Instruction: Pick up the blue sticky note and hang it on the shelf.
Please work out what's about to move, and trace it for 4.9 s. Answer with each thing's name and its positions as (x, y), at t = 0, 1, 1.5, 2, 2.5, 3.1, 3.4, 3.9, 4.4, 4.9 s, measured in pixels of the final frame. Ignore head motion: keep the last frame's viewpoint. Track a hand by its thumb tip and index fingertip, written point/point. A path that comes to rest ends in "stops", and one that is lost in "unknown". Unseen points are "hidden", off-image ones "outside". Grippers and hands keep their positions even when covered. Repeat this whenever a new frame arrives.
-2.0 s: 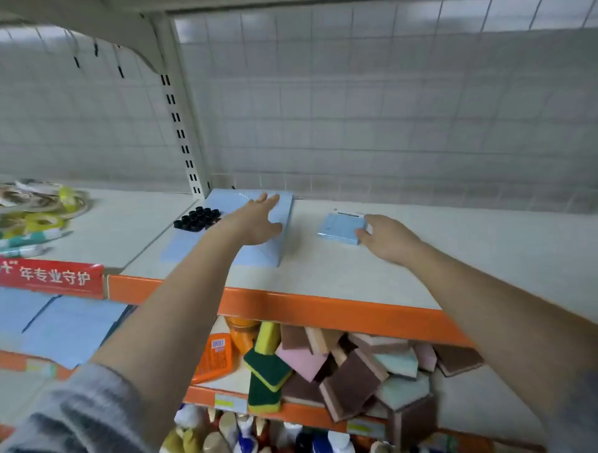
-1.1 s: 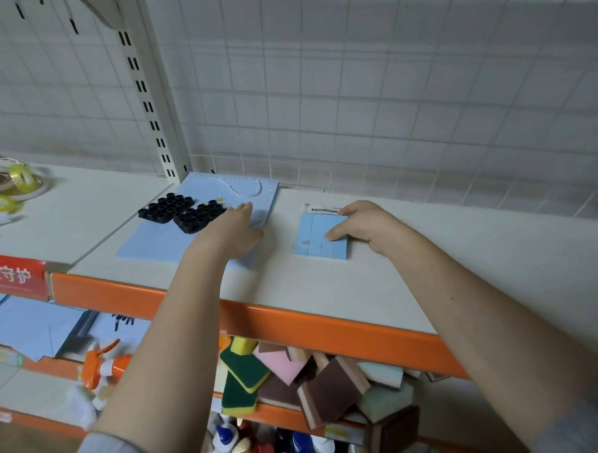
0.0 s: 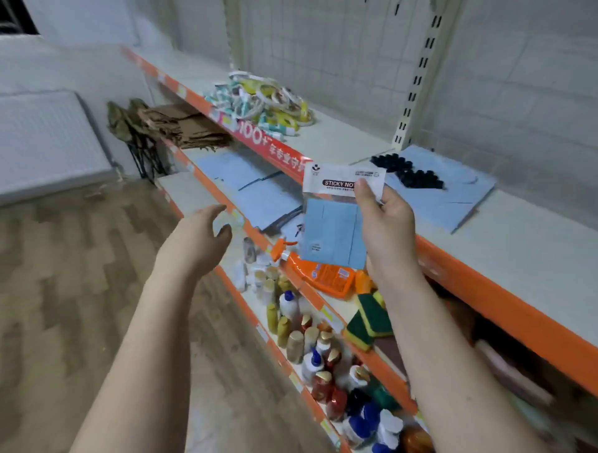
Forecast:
blue sticky note pack: (338, 217) outside hidden hidden hidden hidden hidden hidden hidden hidden
left hand: (226, 219)/(224, 194) outside unknown
right hand: (357, 178)/(347, 186) outside unknown

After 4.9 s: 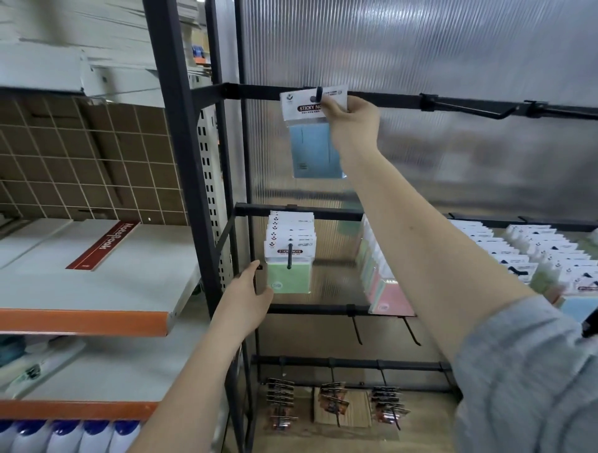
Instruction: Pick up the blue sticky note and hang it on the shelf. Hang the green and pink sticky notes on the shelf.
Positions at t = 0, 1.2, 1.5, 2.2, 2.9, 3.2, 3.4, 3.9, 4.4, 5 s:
green sticky note pack: (289, 268) (289, 268) (289, 269) (291, 272) (285, 285) (279, 301) (280, 281) (306, 212) (450, 187) (521, 158)
pink sticky note pack: (391, 291) (391, 291) (391, 291) (401, 297) (448, 306) (435, 301) (428, 293) (434, 285) (546, 291) outside
left hand: (268, 281)/(255, 252) (271, 266)/(264, 243) (273, 268)/(271, 250) (271, 265)/(268, 255) (268, 255)/(274, 275) (260, 264)/(259, 289) (261, 247)/(259, 274) (282, 165)/(282, 198) (438, 138)/(426, 170) (509, 110)/(507, 134)
right hand: (318, 97)/(319, 114) (370, 168)/(366, 176) (458, 253)/(450, 240) (427, 279)/(433, 308) (501, 279)/(486, 312) (489, 268)/(479, 303) (482, 258)/(470, 296) (487, 244)/(482, 289) outside/(592, 291) outside

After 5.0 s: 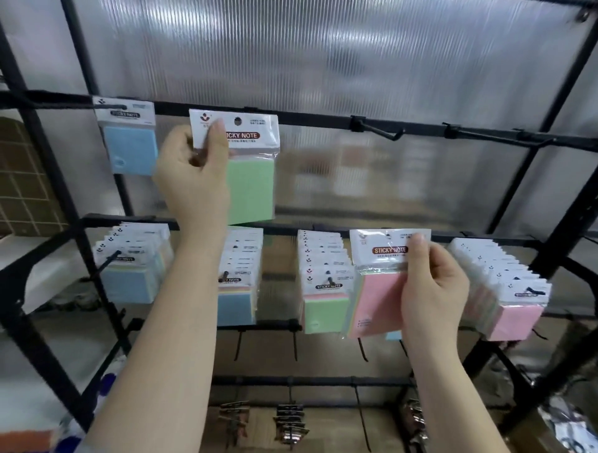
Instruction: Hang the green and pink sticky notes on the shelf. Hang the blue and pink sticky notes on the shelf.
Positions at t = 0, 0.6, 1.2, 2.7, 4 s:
green sticky note pack: (241, 167) (244, 164) (254, 148) stops
pink sticky note pack: (385, 283) (360, 255) (368, 220) (354, 155) (354, 151)
left hand: (215, 119)/(215, 142) (226, 123)/(224, 140) (246, 109)/(236, 124) (279, 219)/(284, 219) (234, 251)/(243, 252)
right hand: (417, 232)/(406, 272) (396, 209)/(382, 248) (400, 178)/(400, 218) (376, 127)/(373, 131) (347, 293)/(346, 287)

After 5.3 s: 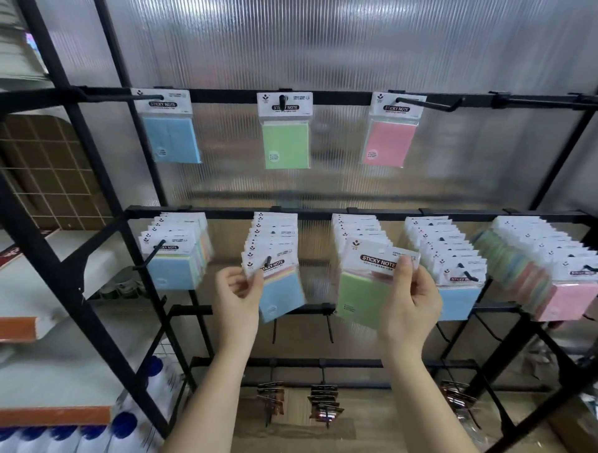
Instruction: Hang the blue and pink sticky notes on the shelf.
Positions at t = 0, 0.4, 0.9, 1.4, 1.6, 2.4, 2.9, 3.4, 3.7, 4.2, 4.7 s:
green sticky note pack: (370, 285) (375, 287) (383, 280) (331, 259) (289, 245) (270, 150) (282, 135) (282, 131) (271, 130) stops
blue sticky note pack: (277, 286) (279, 285) (261, 293) (221, 274) (209, 260) (199, 228) (187, 221) (163, 219) (143, 214) (80, 149) (81, 136)
left hand: (259, 271)/(244, 270) (261, 271)/(271, 273) (237, 258)/(243, 287) (194, 235)/(192, 268) (187, 221)/(183, 250) (186, 193)/(181, 223) (165, 184)/(177, 210) (143, 185)/(161, 203) (128, 177)/(133, 202) (48, 99)/(65, 128) (44, 82)/(65, 105)
right hand: (408, 257)/(388, 283) (418, 257)/(396, 283) (425, 243)/(400, 271) (341, 213)/(341, 242) (312, 198)/(309, 229) (299, 101)/(306, 139) (299, 103)/(300, 123) (290, 100)/(310, 102) (287, 133)/(299, 131) (274, 237)/(283, 223) (266, 248)/(279, 230)

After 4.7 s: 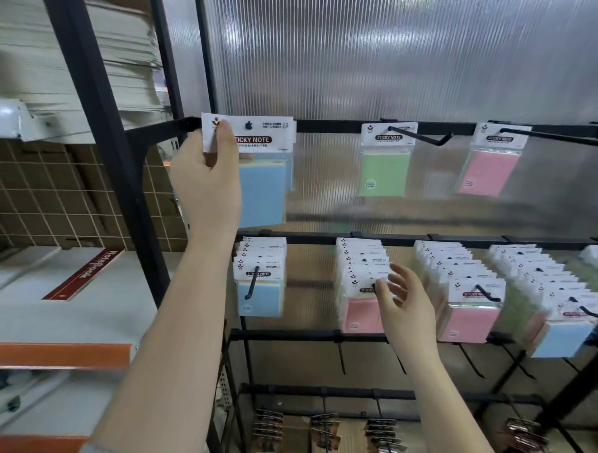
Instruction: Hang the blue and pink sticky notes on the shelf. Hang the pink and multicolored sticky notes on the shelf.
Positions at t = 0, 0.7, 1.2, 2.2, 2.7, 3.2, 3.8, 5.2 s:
blue sticky note pack: (253, 171) (269, 164) (272, 157) (270, 159) (270, 159) (270, 159) (270, 159) hidden
pink sticky note pack: (365, 307) (365, 307) (366, 308) (367, 322) (384, 326) (378, 320) (374, 307) (385, 272)
blue sticky note pack: (259, 290) (259, 290) (259, 290) (259, 290) (263, 294) (257, 297) (238, 324) (257, 174)
left hand: (222, 119)/(234, 140) (252, 131)/(251, 150) (265, 139)/(243, 142) (232, 269)/(231, 269) (244, 290)/(236, 284) (240, 272)/(254, 288) (228, 279)/(234, 301) (233, 120)/(240, 136)
right hand: (379, 279)/(387, 260) (381, 278)/(388, 262) (387, 275)/(393, 261) (391, 298)/(385, 328) (419, 303)/(412, 341) (416, 295)/(405, 333) (410, 279)/(404, 319) (422, 241)/(413, 285)

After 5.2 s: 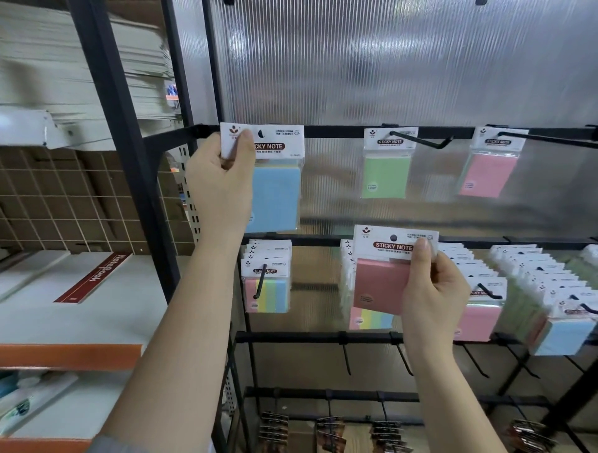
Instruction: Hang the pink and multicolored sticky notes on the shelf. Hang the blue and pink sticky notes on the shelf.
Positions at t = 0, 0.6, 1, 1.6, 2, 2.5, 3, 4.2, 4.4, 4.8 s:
pink sticky note pack: (390, 271) (381, 267) (381, 255) (402, 246) (494, 232) outside outside (498, 162) stops
blue sticky note pack: (267, 177) (274, 171) (279, 162) (273, 162) stops
left hand: (245, 127)/(251, 142) (260, 138)/(259, 145) (269, 137)/(259, 145) (294, 188)/(289, 190) (351, 237)/(349, 237) (391, 246)/(391, 245) (398, 243)/(399, 243) (404, 238)/(409, 239) (402, 238)/(405, 239) (390, 249)/(395, 251)
right hand: (425, 239)/(417, 281) (417, 232)/(414, 275) (416, 220)/(415, 263) (436, 214)/(412, 241) (528, 199)/(508, 213) outside outside (504, 130)/(512, 131) (517, 138)/(530, 134) (524, 241)/(514, 239)

